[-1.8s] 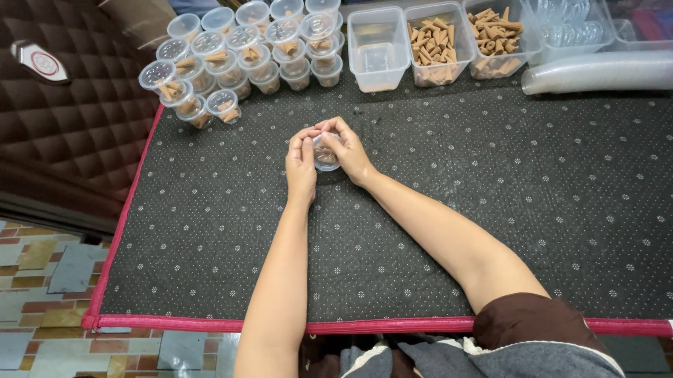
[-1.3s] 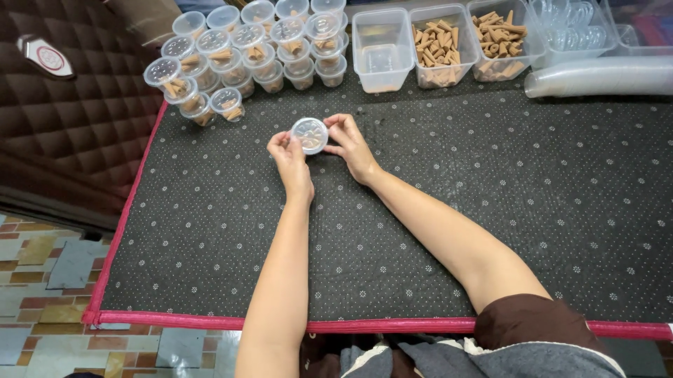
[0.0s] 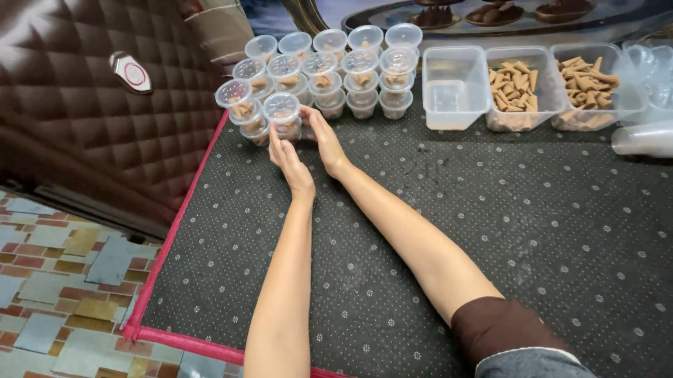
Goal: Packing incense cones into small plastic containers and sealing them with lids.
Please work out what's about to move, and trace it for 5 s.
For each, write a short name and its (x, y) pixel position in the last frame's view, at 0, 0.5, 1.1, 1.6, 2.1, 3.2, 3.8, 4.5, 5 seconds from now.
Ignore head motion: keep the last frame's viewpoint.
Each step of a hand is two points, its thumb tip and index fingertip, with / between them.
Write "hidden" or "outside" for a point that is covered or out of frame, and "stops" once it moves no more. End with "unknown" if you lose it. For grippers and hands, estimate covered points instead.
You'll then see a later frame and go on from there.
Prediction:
small clear plastic cup: hidden hidden hidden hidden hidden (603, 138) (462, 141) (466, 145) (460, 155)
left hand: (280, 140)/(271, 123) (275, 140)/(268, 123) (276, 143)/(269, 127) (276, 147)/(264, 133) (399, 172)/(394, 159) (584, 153)/(607, 121) (472, 150)/(448, 130) (484, 152)/(456, 135) (477, 163)/(449, 135)
right hand: (311, 110)/(296, 103) (305, 116)/(291, 106) (304, 118)/(291, 107) (308, 120)/(294, 109) (464, 127)/(451, 126) (651, 132)/(652, 128) (581, 98)/(572, 93) (498, 87)/(498, 86) (454, 152)/(459, 150)

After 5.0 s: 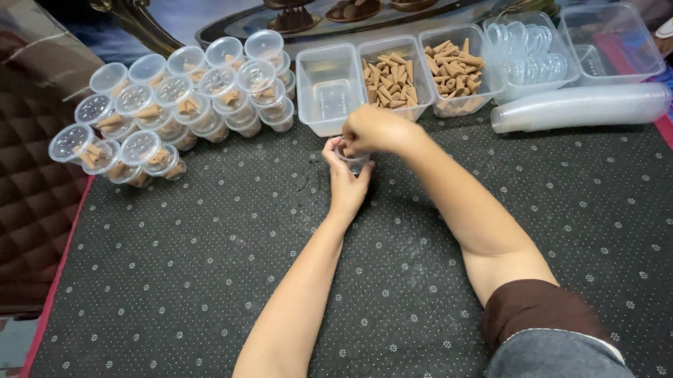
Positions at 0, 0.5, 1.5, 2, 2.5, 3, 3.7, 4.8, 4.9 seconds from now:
brown incense cone: (348, 150) (354, 159) (350, 153) (353, 159) (356, 165) (356, 162) stops
brown incense cone: hidden hidden (365, 93) (351, 150) hidden hidden hidden hidden hidden
left hand: (372, 163)/(339, 139) (377, 166)/(342, 138) (366, 158)/(326, 126) (370, 163)/(340, 146) (373, 167)/(345, 146) (371, 164)/(343, 148) (368, 163)/(337, 139) stops
right hand: (350, 154)/(356, 151) (354, 125)/(352, 128) (367, 86)/(361, 84) (358, 153)/(353, 150) (361, 158)/(359, 157) (378, 92)/(388, 103) (375, 97)/(374, 97) (359, 128)/(362, 130) (369, 101)/(373, 105)

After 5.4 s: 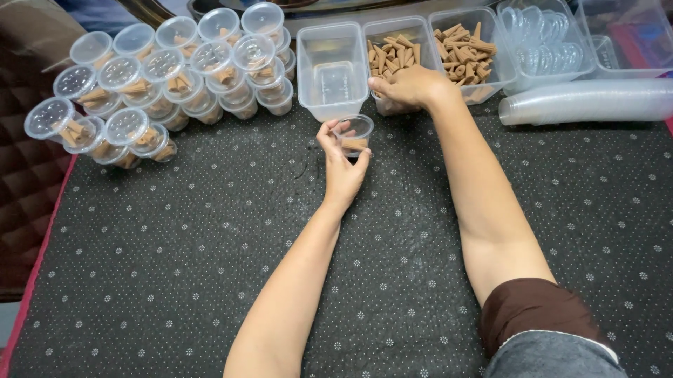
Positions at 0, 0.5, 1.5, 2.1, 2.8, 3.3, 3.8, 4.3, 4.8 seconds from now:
small clear plastic cup: (353, 134) (351, 134) (345, 140) (349, 137) (359, 136) (362, 135) (353, 139) (317, 193) (309, 188)
round clear plastic lid: hidden hidden hidden hidden hidden (531, 16) outside (319, 182) (307, 186)
brown incense cone: hidden hidden (342, 133) (351, 133) (360, 136) (362, 135) (353, 140) (317, 191) hidden
left hand: (366, 149)/(338, 123) (361, 151)/(336, 124) (361, 145)/(326, 125) (364, 147)/(333, 124) (371, 147)/(345, 125) (373, 148)/(348, 125) (365, 150)/(335, 126) (335, 199)/(298, 172) (324, 198)/(291, 164)
right hand: (366, 79)/(393, 113) (388, 94)/(399, 98) (348, 131)/(346, 127) (360, 113)/(354, 118) (551, 23)/(541, 13) (539, 27)/(538, 5) outside (318, 169)/(317, 169) (309, 197)/(302, 186)

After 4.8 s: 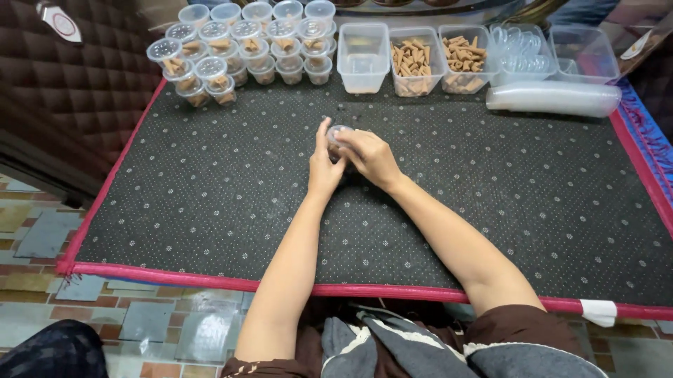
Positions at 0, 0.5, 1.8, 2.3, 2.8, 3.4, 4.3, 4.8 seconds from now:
small clear plastic cup: (339, 144) (339, 142) (344, 139) (344, 141) (345, 144) (347, 142) (351, 145) (352, 147)
round clear plastic lid: (340, 138) (339, 137) (344, 136) (344, 139) (345, 142) (347, 140) (351, 143) (352, 145)
left hand: (349, 154)/(328, 121) (350, 155)/(332, 126) (340, 141)/(323, 130) (330, 138)/(319, 126) (332, 136)/(323, 127) (340, 140)/(332, 129) stops
right hand: (339, 147)/(335, 136) (352, 134)/(350, 129) (356, 130)/(350, 118) (356, 131)/(354, 125) stops

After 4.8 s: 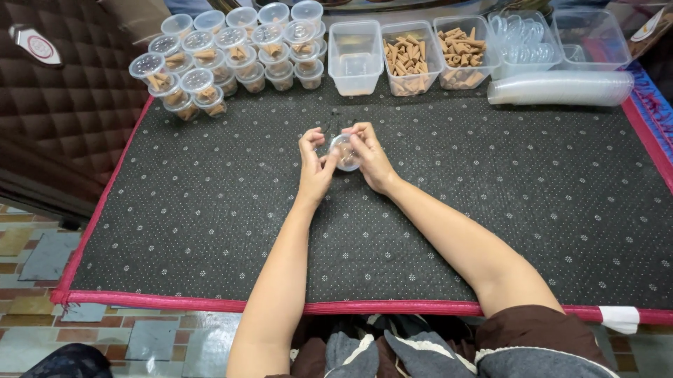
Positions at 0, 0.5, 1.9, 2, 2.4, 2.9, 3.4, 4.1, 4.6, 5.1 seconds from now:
small clear plastic cup: (346, 153) (344, 157) (343, 167) (346, 163) (342, 169) (342, 164) (345, 163) (351, 154) stops
round clear plastic lid: (346, 151) (344, 155) (343, 165) (346, 161) (342, 167) (342, 162) (345, 160) (351, 151) stops
left hand: (335, 149)/(323, 136) (335, 149)/(327, 136) (332, 148)/(338, 140) (336, 149)/(331, 137) (332, 148)/(337, 139) (328, 146)/(335, 142) (330, 146)/(333, 136) (343, 153)/(330, 140) stops
right hand: (350, 135)/(349, 134) (343, 141)/(347, 137) (338, 146)/(342, 145) (344, 141)/(347, 141) (339, 147)/(343, 145) (342, 144)/(346, 142) (345, 140)/(347, 141) (353, 134)/(355, 133) stops

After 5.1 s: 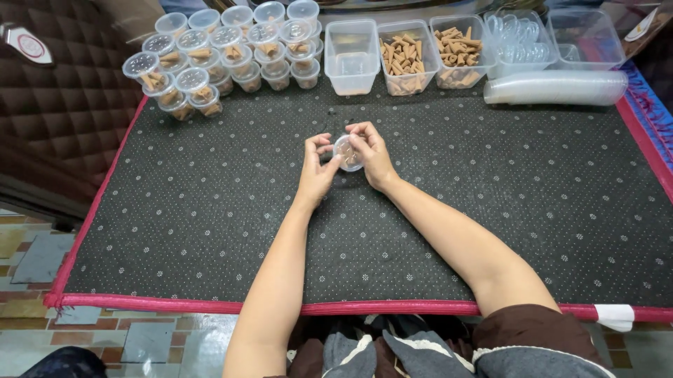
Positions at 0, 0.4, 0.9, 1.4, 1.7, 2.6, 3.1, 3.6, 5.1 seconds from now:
right hand: (350, 135)/(351, 134) (348, 136)/(349, 139) (345, 138)/(347, 137) (347, 137)/(347, 137) (341, 141)/(343, 143) stops

